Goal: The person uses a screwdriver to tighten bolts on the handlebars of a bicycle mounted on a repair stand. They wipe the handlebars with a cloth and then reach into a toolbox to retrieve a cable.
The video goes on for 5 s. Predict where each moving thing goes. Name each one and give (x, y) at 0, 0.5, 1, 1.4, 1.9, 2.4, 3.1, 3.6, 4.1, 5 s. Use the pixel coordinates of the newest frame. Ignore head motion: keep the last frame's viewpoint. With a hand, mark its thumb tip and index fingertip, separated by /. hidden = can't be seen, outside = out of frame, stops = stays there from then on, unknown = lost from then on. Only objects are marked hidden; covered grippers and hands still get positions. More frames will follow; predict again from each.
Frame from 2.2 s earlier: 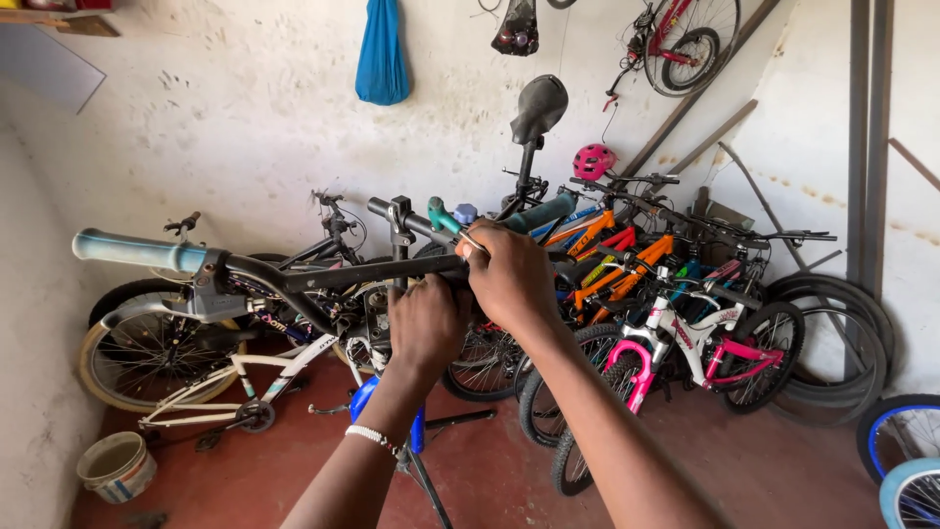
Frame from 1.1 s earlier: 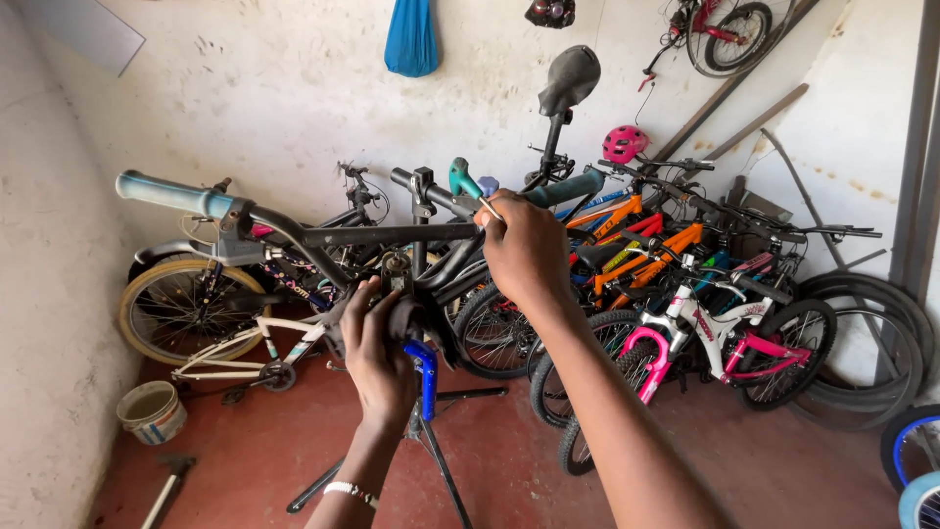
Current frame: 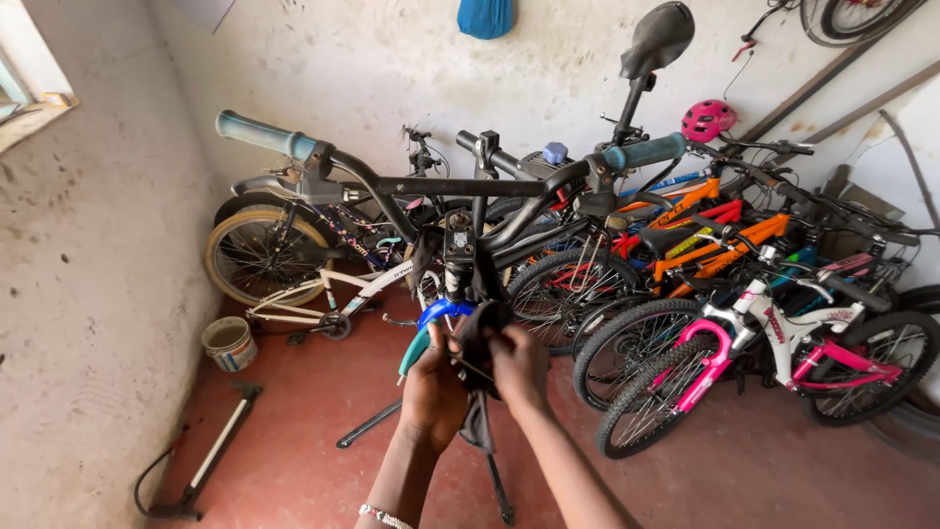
teal T-handle hex key: (417, 351) (382, 293) (398, 282) (402, 310) (404, 344) (401, 295) (428, 302) (459, 375) (466, 367) (409, 357)
black cloth: (479, 353) (446, 277) (455, 280) (458, 326) (449, 361) (467, 304) (471, 371) (486, 431) (511, 378) (496, 357)
left hand: (431, 324)/(455, 335) (409, 271)/(425, 265) (429, 270)/(435, 285) (435, 289)/(433, 316) (423, 327)/(438, 326) (418, 284)/(423, 293) (444, 289)/(441, 307) (461, 376)/(471, 377) (490, 356)/(502, 347) (463, 341)/(451, 331)
right hand: (491, 333)/(485, 336) (459, 271)/(472, 263) (484, 270)/(485, 264) (454, 346)/(453, 343) (441, 373)/(437, 354) (449, 306)/(474, 289) (471, 369)/(481, 365) (483, 422)/(489, 415) (508, 373)/(505, 362) (512, 312)/(517, 312)

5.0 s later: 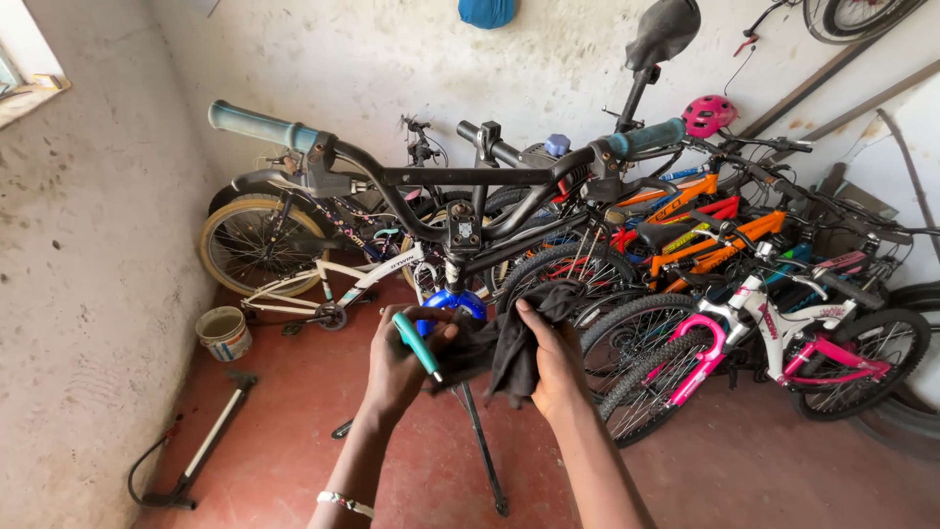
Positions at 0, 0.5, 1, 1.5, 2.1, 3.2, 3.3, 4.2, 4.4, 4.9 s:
teal T-handle hex key: (416, 345) (430, 336) (402, 291) (433, 285) (416, 285) (385, 264) (388, 264) (389, 267) stops
black cloth: (502, 347) (484, 364) (491, 360) (487, 312) (458, 322) (468, 287) (468, 281) (457, 269) (457, 272) (465, 282)
left hand: (470, 330)/(458, 320) (466, 308)/(471, 313) (441, 271)/(440, 287) (490, 290)/(480, 280) (452, 269)/(448, 271) (411, 220)/(426, 221) (407, 218)/(434, 210) (407, 224)/(439, 210) (405, 220)/(440, 205) (414, 227)/(443, 216)
right hand: (519, 302)/(522, 303) (470, 329)/(476, 326) (519, 343)/(498, 331) (510, 281)/(522, 254) (473, 267)/(476, 266) (484, 253)/(485, 253) (482, 253)/(482, 256) (478, 241)/(483, 236) (477, 241)/(475, 238) (485, 247)/(479, 232)

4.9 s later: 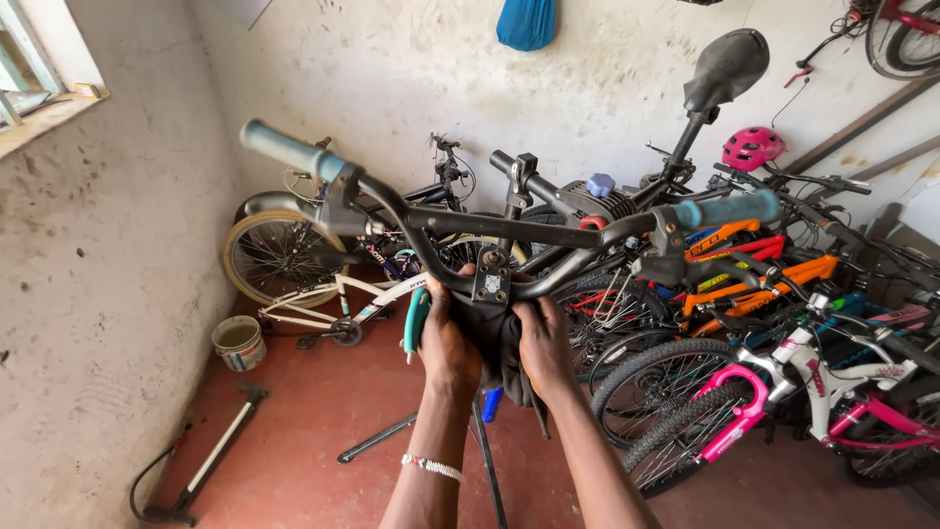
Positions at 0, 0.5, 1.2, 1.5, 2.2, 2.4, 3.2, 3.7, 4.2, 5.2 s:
teal T-handle hex key: (414, 319) (409, 300) (418, 297) (419, 298) (393, 320) (396, 317) (392, 326) (402, 316) (396, 301) (383, 283)
black cloth: (491, 341) (480, 350) (486, 364) (493, 349) (488, 366) (479, 378) (506, 404) (512, 389) (501, 378) (482, 379)
left hand: (438, 278)/(470, 265) (435, 261)/(473, 249) (451, 255)/(480, 239) (457, 259)/(486, 240) (427, 292)/(434, 306) (447, 297)/(445, 308) (443, 302)/(443, 304) (453, 283)/(442, 289) (440, 272)/(438, 277) (425, 245)/(431, 251)
right hand: (515, 302)/(509, 285) (507, 307)/(504, 303) (513, 294)/(514, 272) (517, 294)/(514, 282) (497, 319)/(503, 320) (486, 335)/(484, 317) (477, 347)/(486, 343) (510, 323)/(506, 328) (519, 314)/(510, 313) (504, 313)/(494, 307)

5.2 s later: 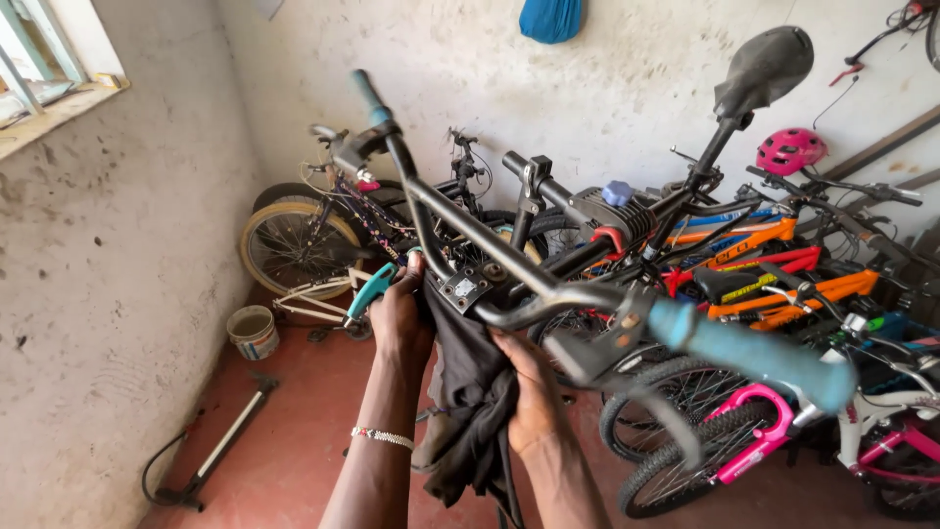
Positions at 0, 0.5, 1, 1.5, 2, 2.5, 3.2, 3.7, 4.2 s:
teal T-handle hex key: (372, 291) (381, 275) (394, 278) (385, 288) (375, 317) (393, 328) (400, 344) (491, 409) (497, 463)
black cloth: (470, 400) (463, 412) (469, 399) (471, 400) (489, 416) (548, 340) (557, 366) (541, 459) (575, 491)
black handlebar with blue grips and fork: (480, 237) (472, 231) (480, 230) (492, 235) stops
left hand: (417, 252)/(424, 259) (432, 244)/(431, 253) (427, 240)/(459, 252) (423, 260)/(443, 251) (419, 289)/(434, 275) (425, 291)/(452, 283) (437, 310)/(455, 315) (544, 406)/(543, 419) (545, 439)/(570, 440)
right hand: (496, 331)/(487, 323) (496, 337)/(490, 326) (492, 337)/(492, 318) (513, 328)/(491, 329) (556, 349)/(538, 350) (496, 344)/(507, 278) (514, 360)/(508, 345) (586, 361)/(586, 353) (561, 495)/(598, 451)

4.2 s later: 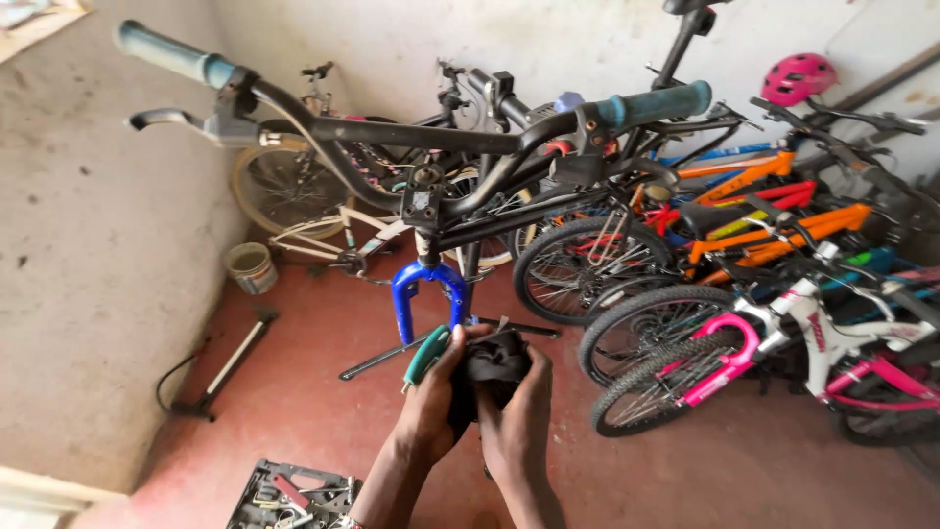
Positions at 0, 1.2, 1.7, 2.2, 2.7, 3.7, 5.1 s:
teal T-handle hex key: (427, 354) outside outside outside outside outside outside
black cloth: (489, 373) outside outside outside outside outside outside
left hand: (461, 327)/(488, 331) outside outside outside outside outside outside
right hand: (481, 380)/(519, 344) outside outside outside outside outside outside

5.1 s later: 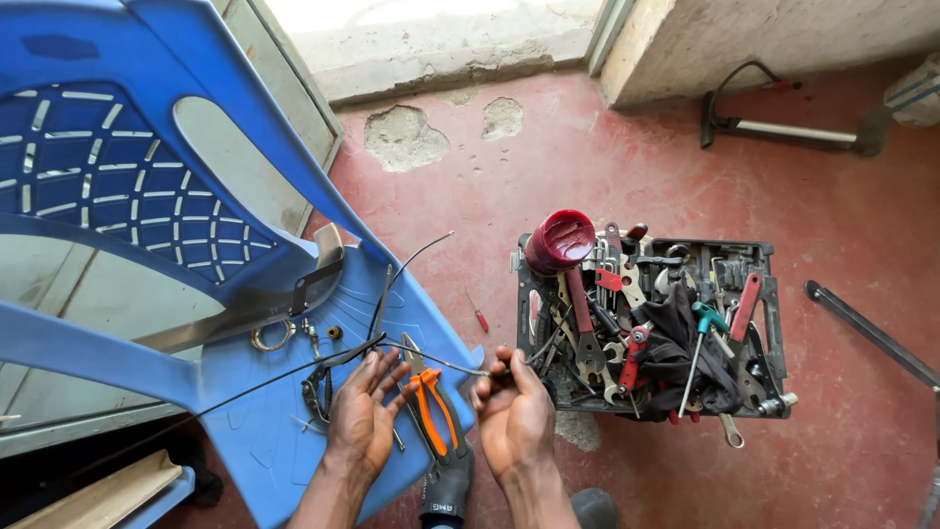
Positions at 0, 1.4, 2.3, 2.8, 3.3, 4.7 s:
long black brake cable: (389, 344) (587, 389) (725, 472) (666, 522) (623, 317) (654, 307)
short black brake cable: (376, 312) (376, 312) (376, 312) (376, 312) (376, 312) (345, 444)
left hand: (372, 355)/(384, 350) (521, 381)/(512, 374) (432, 358)/(441, 358) (499, 351)/(508, 342) (507, 293)/(495, 283) (413, 345)/(402, 380)
right hand: (520, 355)/(498, 353) (612, 380)/(601, 372) (934, 436)/(874, 423) (784, 417)/(763, 405) (725, 362)/(724, 362) (506, 345)/(486, 348)

